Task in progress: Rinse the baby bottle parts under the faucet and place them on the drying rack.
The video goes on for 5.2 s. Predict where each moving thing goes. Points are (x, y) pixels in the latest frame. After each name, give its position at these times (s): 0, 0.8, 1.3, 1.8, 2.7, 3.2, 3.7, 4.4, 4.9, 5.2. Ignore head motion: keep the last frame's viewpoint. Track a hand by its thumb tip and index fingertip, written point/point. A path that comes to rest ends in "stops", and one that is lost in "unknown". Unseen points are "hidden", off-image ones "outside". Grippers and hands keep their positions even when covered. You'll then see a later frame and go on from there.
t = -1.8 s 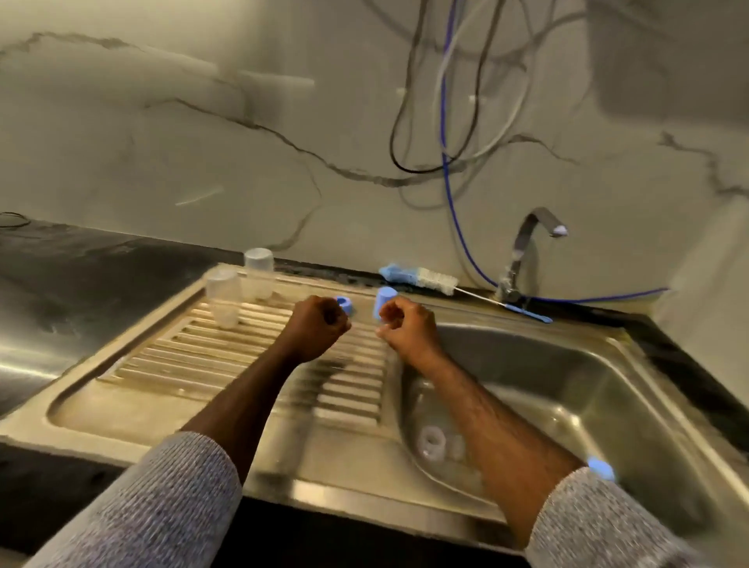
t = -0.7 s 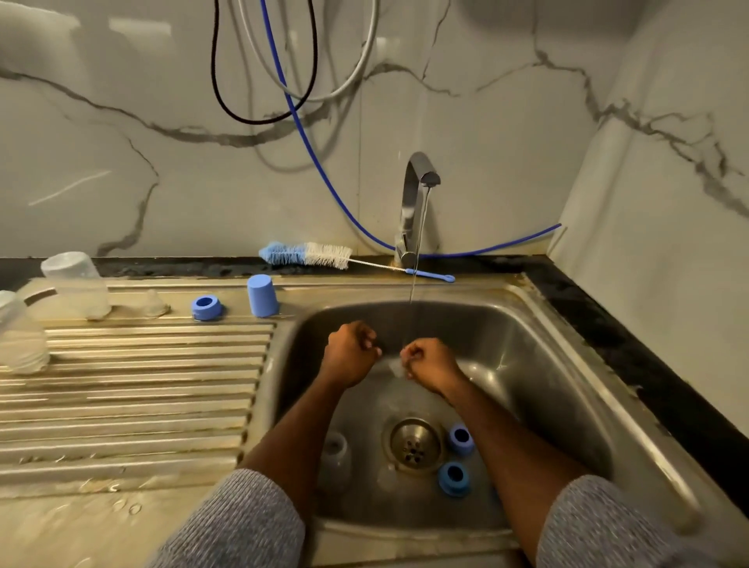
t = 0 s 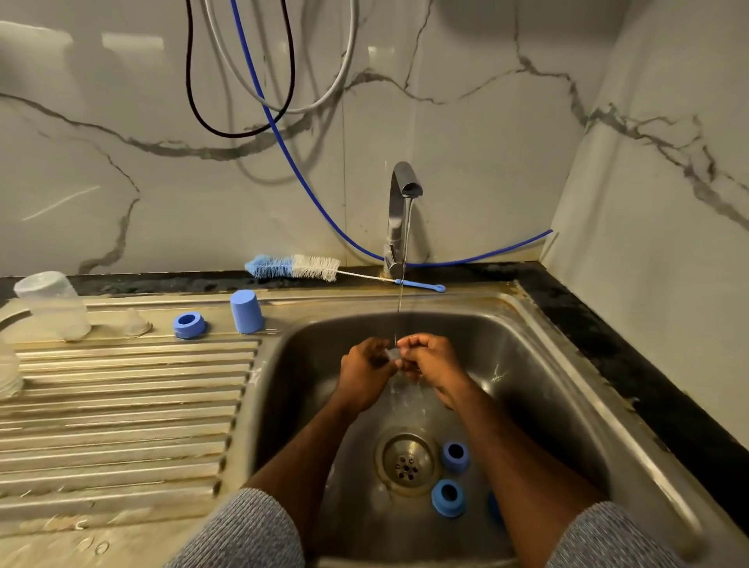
left hand: (400, 363)/(393, 344) (396, 348)/(393, 338) (393, 346)/(398, 345) (387, 341)/(386, 336) (386, 344)/(386, 328) (394, 351)/(378, 331) (363, 366)/(376, 355) (376, 367)/(389, 361) (381, 376)/(383, 382) (378, 378)/(381, 383)
right hand: (404, 354)/(397, 346) (401, 338)/(394, 328) (392, 333)/(387, 334) (397, 341)/(395, 323) (388, 333)/(382, 336) (390, 357)/(382, 338) (393, 371)/(393, 358) (395, 365)/(390, 358) (391, 364)/(392, 355) (400, 357)/(396, 352)

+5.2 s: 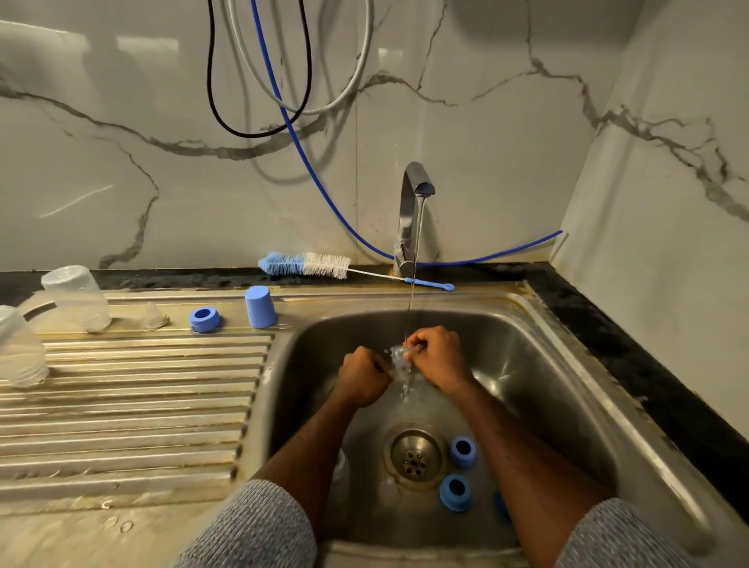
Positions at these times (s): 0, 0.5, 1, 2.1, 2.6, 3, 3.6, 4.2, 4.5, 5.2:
clear silicone bottle nipple: (400, 356) (367, 370) (192, 355) (112, 359) stops
blue bottle screw ring: (463, 451) (463, 451) (463, 451) (463, 451) (463, 451) (457, 453) (405, 345) (405, 347) (405, 339) (404, 332)
left hand: (387, 375)/(390, 380) (300, 355)/(298, 367) (101, 391)/(96, 400) (229, 342)/(226, 358) (406, 364)/(404, 376) (382, 365)/(384, 373) (395, 356)/(403, 355) (404, 352)/(408, 353) (403, 344)/(410, 341) (388, 334)/(403, 333)
right hand: (409, 354)/(405, 350) (366, 359)/(364, 358) (189, 342)/(188, 340) (305, 360)/(296, 356) (460, 443)/(448, 426) (461, 456)/(446, 439) (405, 346)/(405, 331) (404, 345)/(403, 325) (405, 330)/(397, 323) (413, 321)/(396, 316)

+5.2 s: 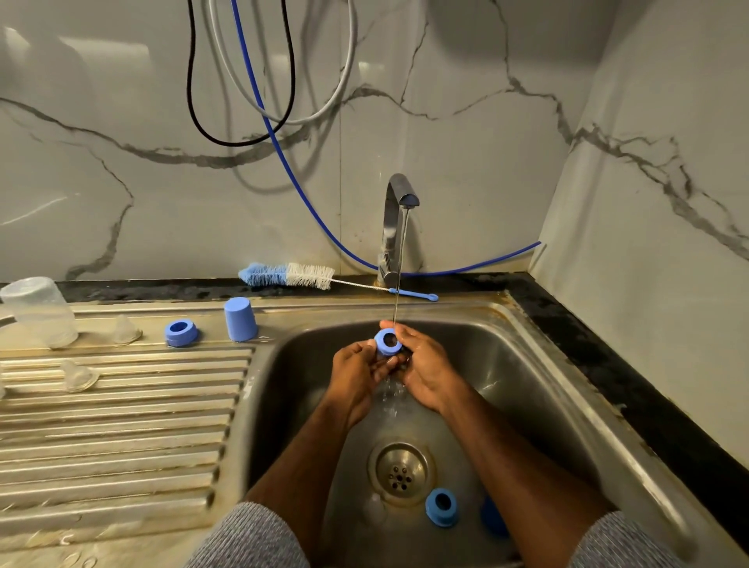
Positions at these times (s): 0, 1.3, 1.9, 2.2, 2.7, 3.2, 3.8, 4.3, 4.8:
blue bottle screw ring: (389, 342) (386, 338) (389, 343) (391, 349) (397, 348) (391, 358) (387, 360) (392, 352) (365, 369)
left hand: (373, 345)/(388, 344) (380, 346)/(385, 332) (385, 357)/(386, 334) (389, 361)/(369, 335) (391, 380)/(395, 344) (399, 362)/(390, 361) (389, 379)/(386, 348) (384, 374)/(385, 345) (313, 358)/(317, 353)
right hand: (398, 331)/(381, 327) (394, 334)/(383, 331) (376, 343)/(383, 334) (394, 351)/(386, 338) (402, 354)/(395, 333) (405, 348)/(388, 361) (394, 359)/(383, 370) (401, 343)/(394, 343) (360, 390)/(365, 359)

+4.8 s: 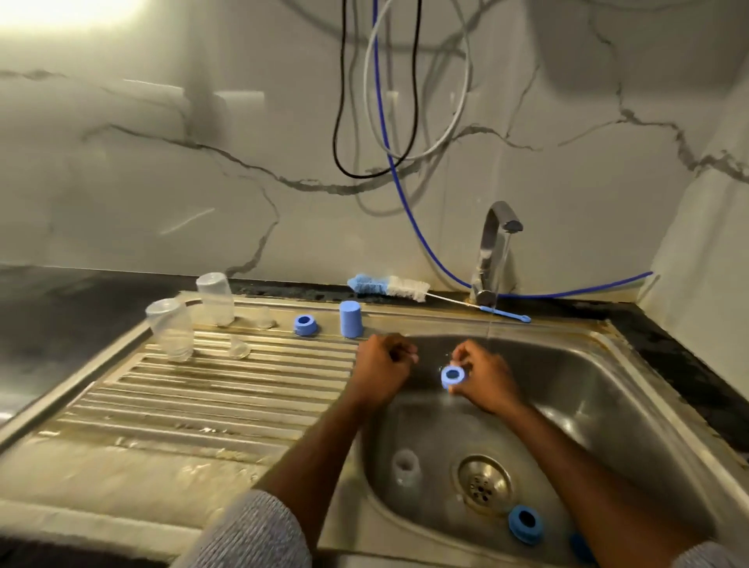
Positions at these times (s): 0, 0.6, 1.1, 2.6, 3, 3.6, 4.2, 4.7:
blue bottle screw ring: (453, 376) (291, 341) hidden (280, 356) stops
blue bottle cap: hidden (581, 486) (581, 486) (470, 364) (482, 357) (484, 348) stops
left hand: (410, 357)/(414, 354) (244, 364)/(246, 370) (290, 353)/(293, 359) (472, 378)/(462, 365) (466, 349)/(486, 364) (457, 345)/(484, 357) (455, 341)/(483, 355) (489, 360)/(477, 338)
right hand: (447, 395)/(453, 367) (277, 354)/(291, 319) (327, 365)/(330, 344) (469, 354)/(469, 349) (478, 339)/(465, 336) (469, 349)/(471, 327) (475, 340)/(471, 330) (489, 331)/(479, 336)

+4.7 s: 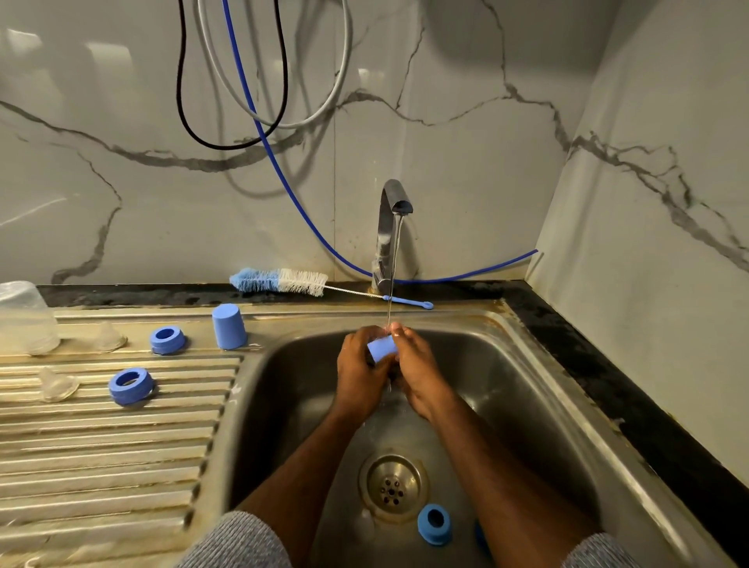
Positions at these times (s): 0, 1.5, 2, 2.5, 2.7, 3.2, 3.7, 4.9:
blue bottle cap: (383, 349) (375, 403) (382, 381) (386, 388) (385, 389) (376, 368) (377, 376) (200, 356)
left hand: (393, 356)/(381, 333) (356, 374)/(360, 365) (359, 375)/(362, 367) (359, 380)/(364, 372) (362, 381)/(369, 374) (376, 382)/(364, 373) (367, 393)/(364, 389) (139, 394)/(122, 415)
right hand: (393, 325)/(383, 331) (372, 405)/(379, 391) (375, 388)/(383, 366) (378, 400)/(386, 384) (378, 387)/(382, 377) (375, 372)/(375, 360) (374, 381)/(381, 356) (190, 364)/(203, 319)

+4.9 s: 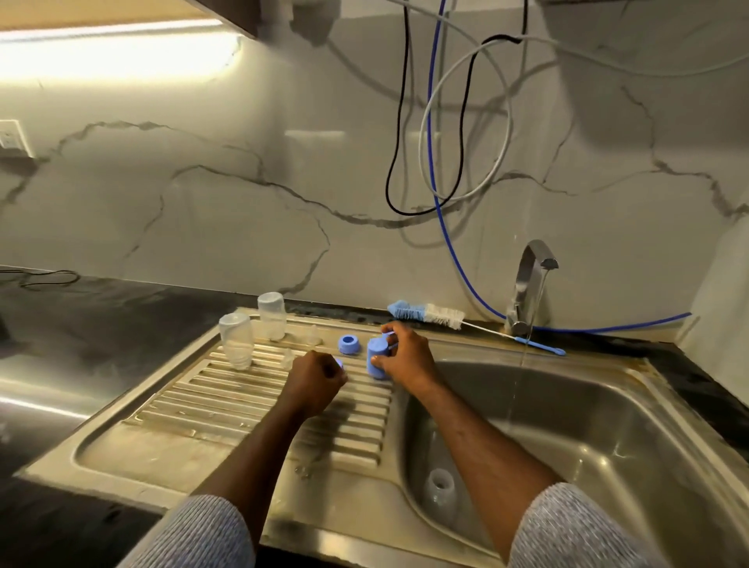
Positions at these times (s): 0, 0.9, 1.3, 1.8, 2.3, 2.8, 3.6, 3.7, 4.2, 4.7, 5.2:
small clear baby bottle: (440, 491) (440, 479) (508, 415) (514, 402) (516, 387) (508, 419) (504, 424) (501, 417) (506, 427) (509, 409) (512, 407)
left hand: (344, 374)/(335, 385) (433, 393)/(430, 399) (472, 397)/(476, 401) (517, 410)/(506, 392) (510, 383)/(515, 389) (491, 417)/(485, 401) (499, 425)/(490, 409) (493, 416)/(487, 405) (479, 409)/(486, 404) (485, 414)/(488, 405) (510, 408)/(499, 384)
right hand: (373, 361)/(382, 331) (440, 495)/(424, 465) (512, 414)/(516, 402) (520, 371)/(518, 383) (508, 367)/(505, 372) (493, 419)/(500, 419) (499, 397)/(502, 402) (495, 406)/(501, 395) (497, 422)/(508, 415) (503, 412)/(511, 394) (527, 388)/(517, 412)

